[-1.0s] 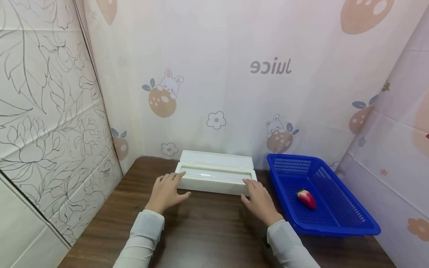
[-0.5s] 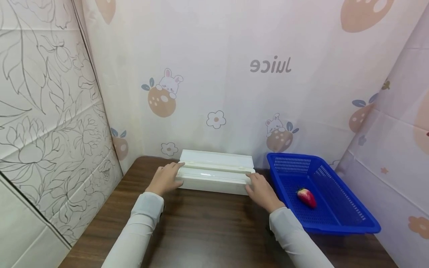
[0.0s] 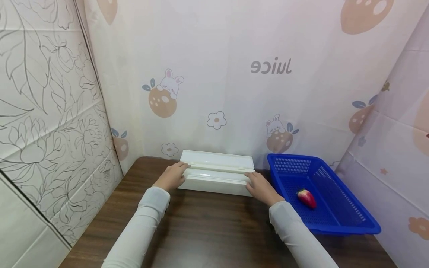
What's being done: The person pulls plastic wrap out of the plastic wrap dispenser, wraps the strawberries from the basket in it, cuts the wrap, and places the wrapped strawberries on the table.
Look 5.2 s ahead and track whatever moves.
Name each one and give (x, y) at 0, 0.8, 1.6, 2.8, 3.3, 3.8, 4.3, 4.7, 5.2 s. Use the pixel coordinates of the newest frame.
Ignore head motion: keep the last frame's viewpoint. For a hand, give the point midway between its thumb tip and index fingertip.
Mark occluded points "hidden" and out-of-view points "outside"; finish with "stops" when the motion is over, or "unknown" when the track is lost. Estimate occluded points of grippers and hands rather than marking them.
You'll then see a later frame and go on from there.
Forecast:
right hand: (253, 180) (251, 182) (253, 182) (254, 178) (253, 177) (254, 175) (255, 172) (256, 170) (256, 168)

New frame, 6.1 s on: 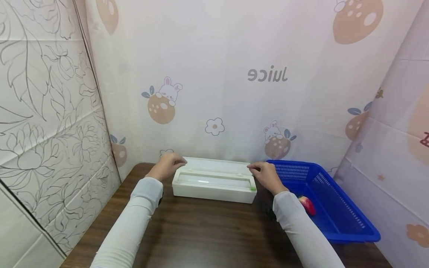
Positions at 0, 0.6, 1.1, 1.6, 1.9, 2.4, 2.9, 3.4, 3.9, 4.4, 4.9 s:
clear plastic wrap sheet: (216, 173) (216, 171) (216, 170) (216, 167) (216, 167) (218, 165) (218, 163) (217, 162) stops
left hand: (191, 165) (191, 159) (191, 156) (191, 153) (191, 150) (191, 147) (191, 144) (190, 140) (191, 137) (190, 135) (190, 132)
right hand: (256, 169) (257, 164) (258, 161) (259, 158) (260, 157) (261, 153) (262, 150) (262, 147) (264, 145) (264, 142) (265, 140)

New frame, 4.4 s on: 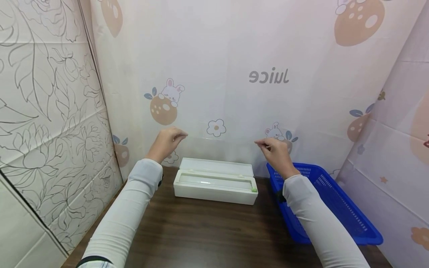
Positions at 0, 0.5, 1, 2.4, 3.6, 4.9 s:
clear plastic wrap sheet: (219, 161) (218, 160) (218, 159) (219, 154) (219, 151) (220, 154)
left hand: (192, 136) (191, 133) (191, 130) (190, 123) (189, 116) (182, 128)
right hand: (265, 144) (266, 141) (267, 139) (268, 131) (271, 125) (276, 134)

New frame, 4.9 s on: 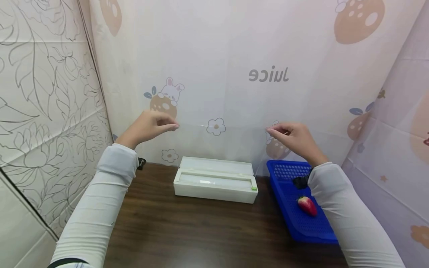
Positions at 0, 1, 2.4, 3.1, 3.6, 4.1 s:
clear plastic wrap sheet: (220, 153) (219, 160) (219, 204) (214, 222) (214, 226) (213, 232)
left hand: (183, 127) (178, 143) (186, 214) (183, 248) (178, 255) (174, 267)
right hand: (276, 133) (280, 146) (271, 212) (261, 252) (262, 263) outside

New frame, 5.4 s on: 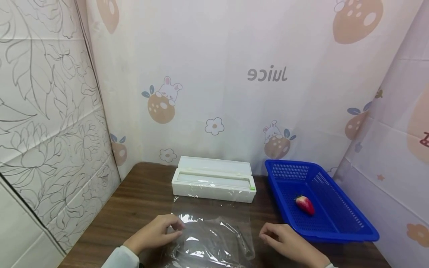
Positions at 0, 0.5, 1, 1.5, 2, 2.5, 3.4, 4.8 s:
left hand: (189, 233) (192, 234) (191, 234) (186, 230) (184, 229) (183, 227) (176, 226) (174, 224)
right hand: (268, 239) (276, 220) (282, 202) (293, 192) (299, 192) (298, 188) (301, 195) (309, 205)

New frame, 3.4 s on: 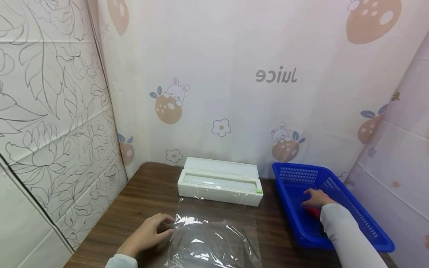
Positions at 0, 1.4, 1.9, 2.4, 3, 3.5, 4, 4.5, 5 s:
red strawberry: (314, 211) (312, 206) (312, 202) (310, 196) (308, 189) (301, 188) (291, 188) (278, 194) (266, 202)
left hand: (179, 228) (177, 226) (180, 228) (183, 229) (185, 229) (186, 228) (188, 228) (189, 226) (192, 228)
right hand: (311, 201) (318, 212) (320, 207) (316, 199) (313, 191) (305, 189) (295, 188) (280, 193) (268, 201)

